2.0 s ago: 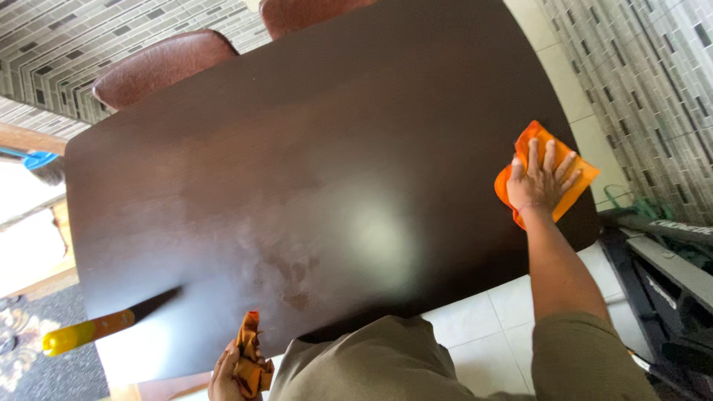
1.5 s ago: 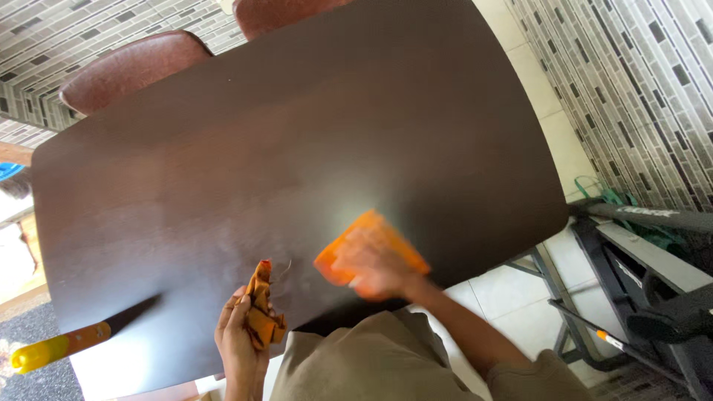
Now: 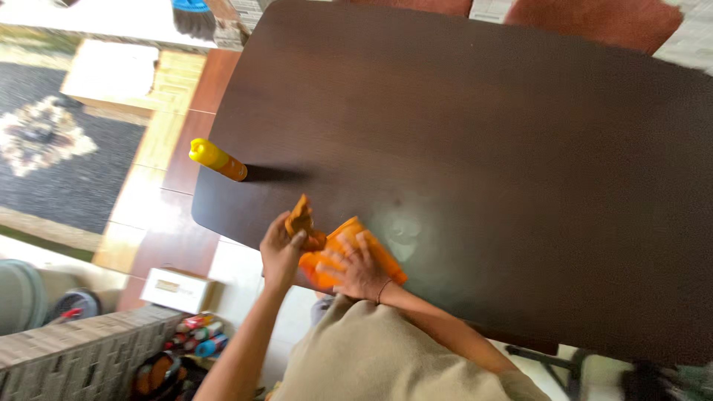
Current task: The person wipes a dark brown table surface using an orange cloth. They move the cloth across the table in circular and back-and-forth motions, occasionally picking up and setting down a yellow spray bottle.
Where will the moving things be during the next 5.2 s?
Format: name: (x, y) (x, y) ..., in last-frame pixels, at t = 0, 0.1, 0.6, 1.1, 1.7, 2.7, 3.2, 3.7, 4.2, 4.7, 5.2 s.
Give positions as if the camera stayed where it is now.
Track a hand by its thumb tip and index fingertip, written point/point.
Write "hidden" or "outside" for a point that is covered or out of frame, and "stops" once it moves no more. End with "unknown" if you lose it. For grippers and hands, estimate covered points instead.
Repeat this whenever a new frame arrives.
large orange wiping cloth: (354, 255) (354, 254) (402, 228) (478, 228) (431, 242) (329, 251) (395, 144) (400, 175) (229, 210) (286, 132) (234, 158)
yellow spray can: (217, 160) (217, 160) (217, 160) (217, 160) (217, 160) (217, 160) (219, 150) (210, 249) (189, 266) (182, 291) (180, 299)
small crumpled orange rag: (303, 224) (289, 208) (256, 203) (260, 202) (261, 202) (246, 210) (211, 161) hidden hidden hidden hidden
left hand: (302, 229)/(291, 211) (287, 221)/(277, 200) (252, 212)/(249, 194) (255, 210)/(255, 194) (256, 211)/(256, 196) (238, 198)/(233, 198) (236, 153)/(205, 138) (219, 248)/(205, 229) (198, 258)/(178, 250) (190, 282)/(162, 275) (186, 290)/(164, 283)
right hand: (339, 277)/(332, 253) (341, 283)/(330, 263) (371, 231)/(387, 209) (452, 217)/(476, 202) (404, 242)/(416, 219) (321, 277)/(301, 259) (363, 150)/(381, 128) (380, 188)/(378, 160) (218, 239)/(201, 216) (262, 146)/(269, 118) (221, 176)/(208, 153)

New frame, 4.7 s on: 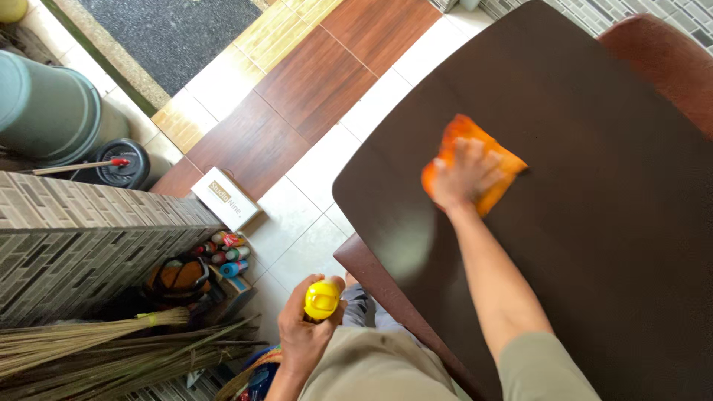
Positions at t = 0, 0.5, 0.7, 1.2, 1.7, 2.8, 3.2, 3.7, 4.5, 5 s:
large orange wiping cloth: (472, 165) (412, 166) (383, 169) (598, 386) (438, 263) (496, 322) (542, 360) outside (561, 291) (544, 352)
yellow spray can: (323, 299) (319, 306) (322, 299) (346, 291) (385, 285) (420, 302) (428, 294) (437, 294) (390, 268) (344, 229)
left hand: (343, 303)/(318, 279) (339, 311)/(316, 286) (345, 304)/(322, 282) (369, 305)/(356, 277) (405, 304)/(400, 271) (448, 329)/(442, 294) (453, 321)/(450, 288) (464, 322)/(462, 287) (418, 291)/(404, 270) (370, 249)/(359, 220)
right hand: (437, 162)/(462, 138) (387, 174)/(388, 144) (357, 184)/(356, 153) (572, 351)/(610, 350) (414, 271)/(425, 243) (472, 323)/(484, 298) (506, 334)/(531, 323) (525, 378)/(566, 381) (530, 263)/(574, 267) (511, 340)/(528, 326)

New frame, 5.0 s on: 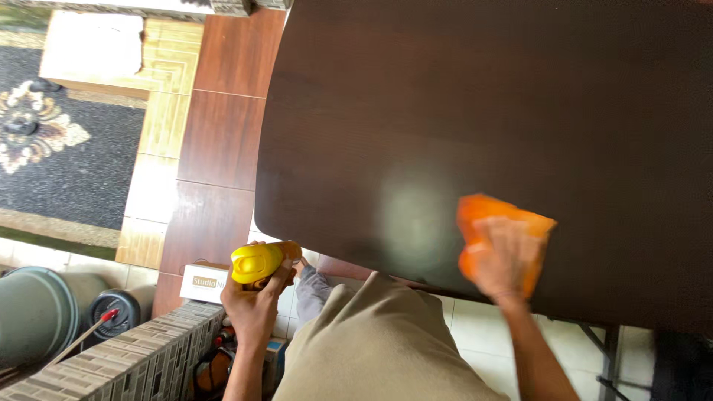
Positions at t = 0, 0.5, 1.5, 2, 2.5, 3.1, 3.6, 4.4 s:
large orange wiping cloth: (505, 242) (347, 182) (258, 188) (272, 147) (391, 198) (309, 180) (301, 60) (317, 23)
yellow spray can: (263, 261) (165, 256) (160, 200) (182, 97) (192, 3) outside outside outside
small crumpled orange rag: hidden hidden hidden (154, 94) outside hidden hidden hidden
left hand: (283, 265)/(263, 247) (180, 264)/(168, 241) (178, 203)/(172, 182) (192, 115)/(194, 81) (198, 23)/outside outside outside outside
right hand: (475, 249)/(480, 228) (317, 187)/(341, 160) (234, 201)/(239, 168) (243, 154)/(259, 133) (391, 160)/(415, 184) (317, 159)/(337, 180) (276, 47)/(304, 37) (295, 16)/(322, 2)

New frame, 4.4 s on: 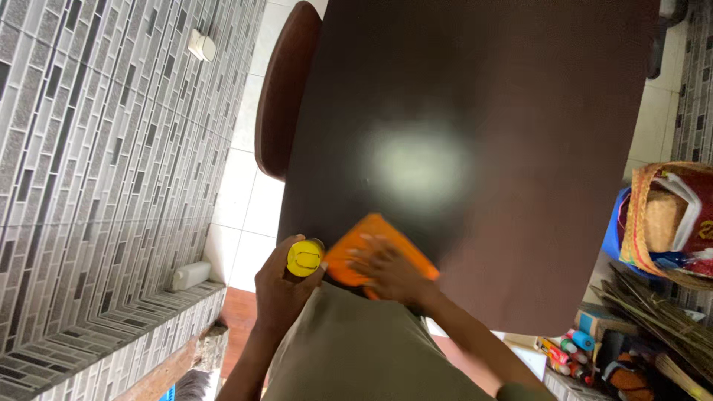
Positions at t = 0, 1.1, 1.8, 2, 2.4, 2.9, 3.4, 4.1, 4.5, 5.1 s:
large orange wiping cloth: (379, 255) (409, 172) (510, 279) (367, 251) (564, 276) (394, 122) (352, 172) (343, 153) (319, 224) (364, 251)
yellow spray can: (305, 256) (257, 225) (293, 228) (313, 228) (307, 225) (293, 233) (270, 234) (216, 254) (221, 248) (286, 225)
left hand: (320, 263)/(299, 237) (275, 232)/(259, 203) (306, 243)/(299, 211) (326, 243)/(321, 210) (321, 239)/(311, 208) (313, 234)/(301, 208) (289, 239)/(266, 213) (237, 255)/(212, 232) (242, 251)/(218, 227) (305, 234)/(291, 205)
right hand: (368, 278)/(357, 248) (393, 164)/(414, 149) (486, 237)/(518, 236) (357, 252)/(373, 228) (547, 245)/(584, 251) (372, 134)/(389, 112) (347, 197)/(334, 176) (323, 169)/(324, 146) (310, 249)/(296, 230) (363, 277)/(367, 246)

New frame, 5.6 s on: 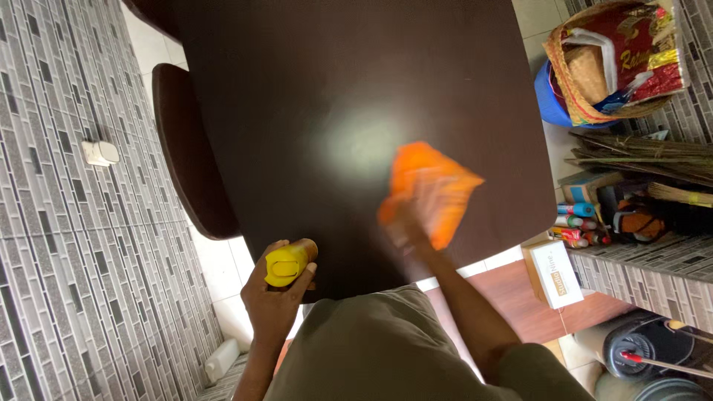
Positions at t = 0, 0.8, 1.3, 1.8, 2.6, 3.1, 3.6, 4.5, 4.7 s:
large orange wiping cloth: (430, 195) (478, 95) (312, 211) (410, 134) (418, 193) (485, 222) (377, 217) (307, 223) (261, 194)
yellow spray can: (289, 262) (279, 287) (274, 277) (286, 256) (310, 239) (251, 291) (205, 311) (95, 289) (56, 279)
left hand: (310, 265)/(288, 242) (295, 274)/(268, 260) (297, 275)/(267, 257) (308, 254)/(276, 236) (330, 246)/(310, 219) (272, 299)/(253, 268) (223, 321)/(203, 295) (117, 295)/(87, 260) (78, 290)/(51, 251)
right hand: (396, 187)/(412, 160) (444, 85)/(475, 71) (372, 155)/(364, 123) (404, 135)/(419, 108) (375, 209)/(384, 183) (450, 210)/(478, 196) (380, 236)/(399, 208) (275, 228)/(294, 200) (234, 200)/(251, 171)

